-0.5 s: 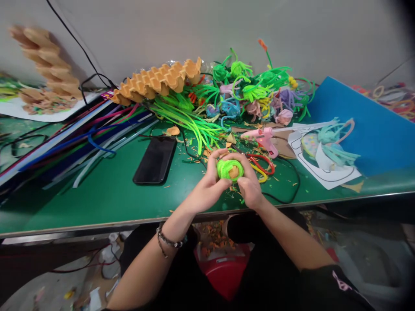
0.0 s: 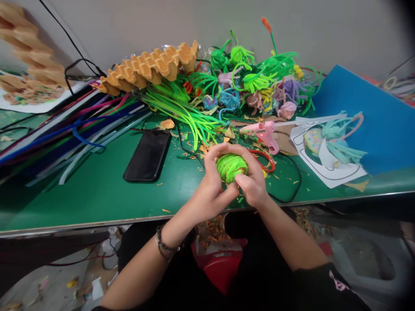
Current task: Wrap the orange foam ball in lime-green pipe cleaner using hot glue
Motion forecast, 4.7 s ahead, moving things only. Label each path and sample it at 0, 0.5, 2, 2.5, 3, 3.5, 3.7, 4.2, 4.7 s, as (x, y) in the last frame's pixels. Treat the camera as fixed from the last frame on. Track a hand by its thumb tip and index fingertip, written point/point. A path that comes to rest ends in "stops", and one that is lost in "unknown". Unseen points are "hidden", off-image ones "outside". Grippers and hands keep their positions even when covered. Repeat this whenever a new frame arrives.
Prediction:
ball wrapped in lime-green pipe cleaner: (231, 168) (233, 172) (227, 164) (224, 162) (223, 165) (227, 168) (226, 168) (224, 174) (222, 173)
left hand: (237, 181)/(225, 146) (237, 187)/(234, 156) (227, 170)/(223, 142) (233, 175)/(228, 141) (230, 180)/(227, 150) (233, 182)/(229, 153) (228, 181)/(230, 155) (224, 185)/(232, 164) (217, 175)/(226, 159)
right hand: (233, 176)/(220, 154) (236, 181)/(226, 158) (213, 174)/(221, 154) (213, 175)/(221, 146) (234, 175)/(232, 151) (232, 177)/(233, 157) (229, 177)/(234, 156) (231, 176)/(229, 159) (211, 198)/(213, 158)

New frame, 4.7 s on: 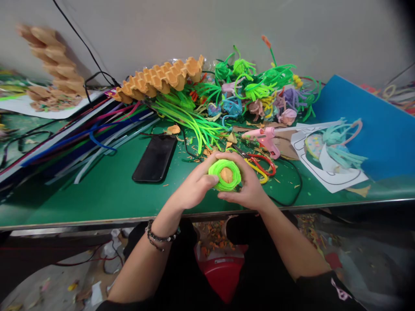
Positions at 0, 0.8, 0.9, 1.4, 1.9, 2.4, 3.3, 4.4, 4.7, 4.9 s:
ball wrapped in lime-green pipe cleaner: (225, 175) (232, 170) (231, 170) (232, 170) (233, 171) (236, 165) (232, 162) stops
left hand: (220, 176)/(229, 162) (227, 180)/(239, 155) (223, 181)/(237, 155) (217, 163)/(226, 148) (200, 157)/(207, 173) (225, 169)/(232, 164) (223, 165)/(217, 161) (229, 184)/(229, 182) (223, 178)/(239, 172) (221, 178)/(238, 178)
right hand: (214, 197)/(216, 160) (213, 183)/(231, 158) (213, 183)/(231, 159) (216, 181)/(230, 158) (216, 182)/(230, 157) (220, 174)/(231, 155) (218, 170)/(231, 153) (217, 171)/(231, 153) stops

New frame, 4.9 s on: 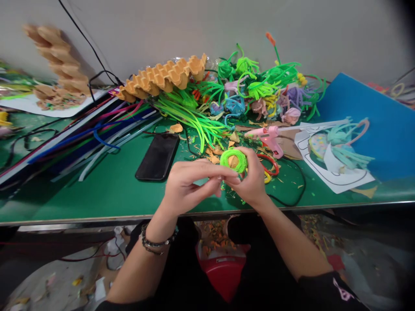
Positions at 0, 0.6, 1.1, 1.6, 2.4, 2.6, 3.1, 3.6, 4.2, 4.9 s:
ball wrapped in lime-green pipe cleaner: (233, 162) (232, 162) (232, 162) (242, 165) (247, 173) (248, 167) (251, 164) (257, 157) (248, 175) (242, 165)
left hand: (225, 177)/(242, 177) (221, 176)/(210, 178) (211, 167)/(221, 172) (221, 162)/(240, 154) (244, 180)/(236, 164) (252, 179)/(229, 176) (223, 153)/(223, 170) (314, 274)/(267, 251) (240, 162)/(235, 174) (247, 168)/(232, 166)
right hand: (219, 172)/(232, 153) (217, 171)/(231, 153) (217, 172)/(230, 153) (227, 176)/(240, 154) (251, 181)/(235, 161) (252, 168)/(232, 161) (265, 156)/(233, 162) (269, 148)/(242, 157) (262, 163)/(236, 175) (242, 174)/(236, 158)

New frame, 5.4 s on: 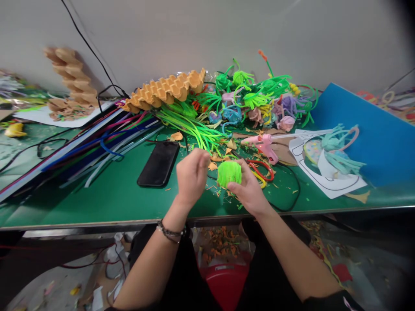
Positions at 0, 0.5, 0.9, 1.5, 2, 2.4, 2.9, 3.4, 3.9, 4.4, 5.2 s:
ball wrapped in lime-green pipe cleaner: (229, 174) (226, 173) (238, 162) (233, 160) stops
lime-green pipe cleaner: hidden hidden hidden hidden hidden hidden (206, 59) (231, 209) (246, 201) (253, 202) (241, 196)
lime-green pipe cleaner: hidden hidden hidden hidden hidden hidden hidden hidden hidden outside (210, 206)
left hand: (206, 152)/(207, 167) (237, 172)/(239, 159) (209, 152)/(224, 168) (189, 159)/(196, 148) (195, 142)/(197, 144) (195, 108)/(194, 101) outside/(193, 22) (262, 117)/(249, 141) (197, 115)/(203, 102) (203, 2)/outside (226, 193)/(238, 173)
right hand: (226, 183)/(230, 168) (218, 180)/(223, 164) (234, 167)/(238, 152) (237, 166)/(232, 163) (238, 167)/(233, 167) (238, 168)/(233, 168) (236, 171)/(231, 171) (252, 166)/(233, 155) (244, 159)/(237, 165) (247, 157)/(240, 146) (243, 195)/(233, 192)

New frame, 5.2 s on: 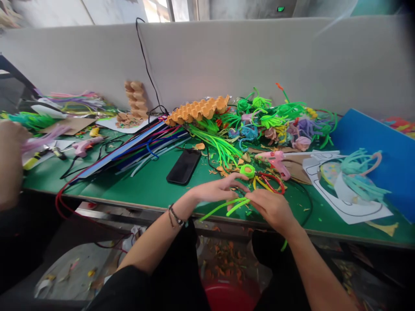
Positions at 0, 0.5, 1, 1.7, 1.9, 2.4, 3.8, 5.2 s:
lime-green pipe cleaner: (250, 201) (255, 197) (257, 199) (284, 235) (279, 234) (272, 230) (256, 229) (268, 236)
lime-green pipe cleaner: (222, 206) (223, 200) (218, 204) (199, 214) (200, 216) (202, 214) (203, 224) (191, 225)
left hand: (237, 196)/(249, 181) (200, 162)/(188, 148) (212, 163)/(206, 152) (241, 191)/(233, 200) (240, 190)/(231, 202) (234, 179)/(226, 188) (241, 189)/(236, 197) (235, 186)/(226, 195)
right hand: (251, 199)/(243, 197) (253, 196)/(245, 194) (245, 194)/(240, 195) (243, 200)/(235, 192) (241, 200)/(233, 197) (239, 188)/(235, 184) (244, 190)/(241, 198) (242, 193)/(237, 191)

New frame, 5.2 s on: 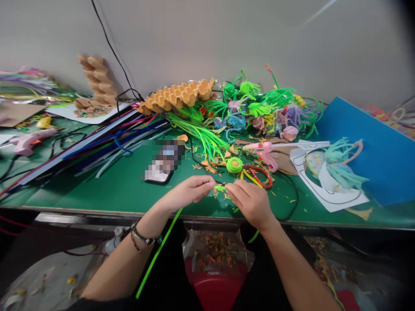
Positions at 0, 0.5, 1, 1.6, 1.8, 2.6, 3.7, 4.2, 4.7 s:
lime-green pipe cleaner: (255, 236) (248, 247) (241, 228) (246, 244) (237, 250) (261, 249) (267, 241) (243, 227) (250, 233)
lime-green pipe cleaner: (167, 233) (173, 242) (170, 242) (173, 250) (232, 199) (177, 238) (173, 249) (185, 243) (185, 246)
left hand: (220, 184)/(210, 194) (220, 190)/(213, 202) (218, 187)/(211, 196) (228, 199)/(224, 209) (229, 206)/(227, 207) (224, 191)/(223, 196) (224, 195)/(221, 206) (225, 190)/(223, 198) (226, 191)/(220, 204)
right hand: (228, 190)/(223, 188) (224, 195)/(222, 203) (224, 198)/(218, 194) (232, 204)/(231, 213) (234, 193)/(244, 208) (233, 191)/(234, 209) (227, 209)/(227, 206) (231, 187)/(232, 186) (237, 195)/(231, 189)

